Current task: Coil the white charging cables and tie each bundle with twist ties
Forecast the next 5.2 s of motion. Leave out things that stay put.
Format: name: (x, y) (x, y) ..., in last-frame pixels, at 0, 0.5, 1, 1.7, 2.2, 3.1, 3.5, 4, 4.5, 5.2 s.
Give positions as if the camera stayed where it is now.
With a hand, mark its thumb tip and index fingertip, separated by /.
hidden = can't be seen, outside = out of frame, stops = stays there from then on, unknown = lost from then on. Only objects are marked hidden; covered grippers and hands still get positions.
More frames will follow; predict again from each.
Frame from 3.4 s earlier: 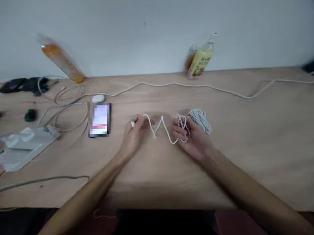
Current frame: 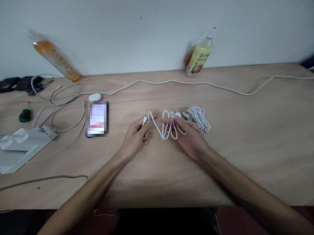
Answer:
white USB charging cable: (165, 125) (161, 125) (159, 124) (159, 125) (158, 124) (157, 124) (156, 124) (157, 122) stops
left hand: (157, 118)/(160, 119) (151, 117)/(163, 116) (146, 117)/(159, 114) (149, 119)/(160, 116) (147, 118)/(158, 115) (147, 118)/(159, 114) (147, 117)/(159, 113) (145, 116)/(156, 111) (146, 115)/(149, 105) (144, 111)/(142, 101)
right hand: (174, 115)/(165, 122) (174, 117)/(164, 129) (175, 115)/(163, 128) (171, 117)/(158, 125) (173, 114)/(164, 130) (168, 118)/(163, 124) (162, 124)/(165, 133) (164, 122)/(165, 129) (166, 121)/(168, 114) (168, 121)/(170, 122)

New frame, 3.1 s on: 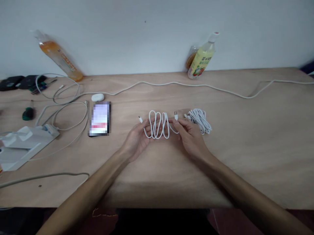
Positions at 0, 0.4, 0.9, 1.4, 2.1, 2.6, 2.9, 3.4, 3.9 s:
left hand: (149, 119)/(161, 115) (149, 118)/(161, 114) (147, 117)/(158, 112) (149, 115)/(151, 106) (147, 112)/(144, 102) (151, 115)/(156, 105) (156, 119)/(165, 116) (149, 113)/(164, 115) (156, 117)/(166, 116)
right hand: (170, 119)/(165, 125) (164, 125)/(166, 134) (166, 123)/(167, 130) (168, 122)/(170, 116) (171, 122)/(172, 123) (168, 123)/(162, 122) (168, 121)/(163, 121) (169, 120)/(166, 121) (170, 121)/(166, 122)

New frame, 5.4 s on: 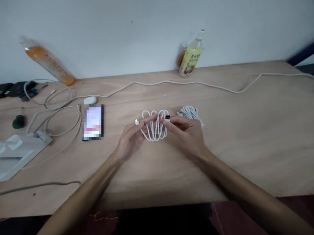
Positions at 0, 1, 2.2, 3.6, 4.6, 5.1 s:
left hand: (144, 120)/(156, 116) (147, 121)/(159, 117) (145, 117)/(153, 111) (139, 119)/(151, 110) (140, 120)/(149, 109) (139, 119)/(149, 108)
right hand: (161, 122)/(158, 124) (161, 121)/(160, 122) (164, 117)/(162, 117) (164, 117)/(155, 116) (161, 119)/(157, 120) (162, 118)/(158, 120)

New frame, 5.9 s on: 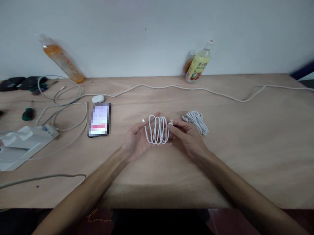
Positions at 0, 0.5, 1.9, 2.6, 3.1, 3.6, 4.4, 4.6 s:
white USB charging cable: (158, 130) (158, 130) (158, 127) (157, 138) (160, 151) (164, 141) (164, 143) (163, 146)
left hand: (149, 122)/(160, 113) (152, 123)/(160, 111) (151, 122)/(156, 109) (169, 134)/(163, 138) (161, 129)/(157, 158) unknown
right hand: (165, 125)/(165, 131) (165, 124)/(165, 129) (169, 120)/(168, 128) (159, 137)/(162, 138) (157, 147)/(157, 149) (170, 134)/(165, 140) (163, 135)/(161, 143) (162, 138)/(163, 147)

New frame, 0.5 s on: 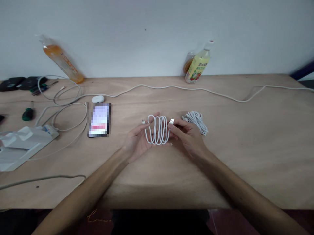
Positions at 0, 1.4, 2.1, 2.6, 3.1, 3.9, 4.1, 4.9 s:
white USB charging cable: (158, 130) (158, 127) (157, 138) (160, 151) (164, 141) (164, 144) (163, 146) hidden
left hand: (152, 123)/(160, 111) (151, 122)/(156, 110) (168, 134)/(163, 139) (161, 129)/(157, 158) unknown
right hand: (165, 124)/(165, 130) (169, 120)/(167, 128) (159, 137)/(162, 138) (157, 148)/(157, 149) (170, 134)/(165, 140) (163, 135)/(161, 143) (162, 138)/(163, 147) (164, 136)/(163, 146)

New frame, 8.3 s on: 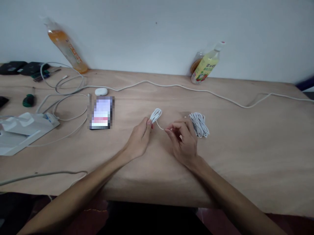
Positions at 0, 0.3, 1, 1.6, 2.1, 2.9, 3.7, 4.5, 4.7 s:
white USB charging cable: (153, 120) (160, 125) (162, 126) stops
left hand: (151, 120)/(151, 130) (159, 124)/(158, 136) (166, 122)/(161, 137) (165, 122)/(160, 139) (167, 122)/(159, 139) (167, 124)/(155, 141) (169, 128)/(154, 143) (166, 124)/(154, 142) (166, 125)/(154, 143)
right hand: (166, 127)/(164, 130) (166, 128)/(164, 131) (166, 128)/(165, 132) (166, 128)/(165, 131) (166, 129)/(165, 132) (162, 131)/(164, 134) (169, 131)/(165, 133) stops

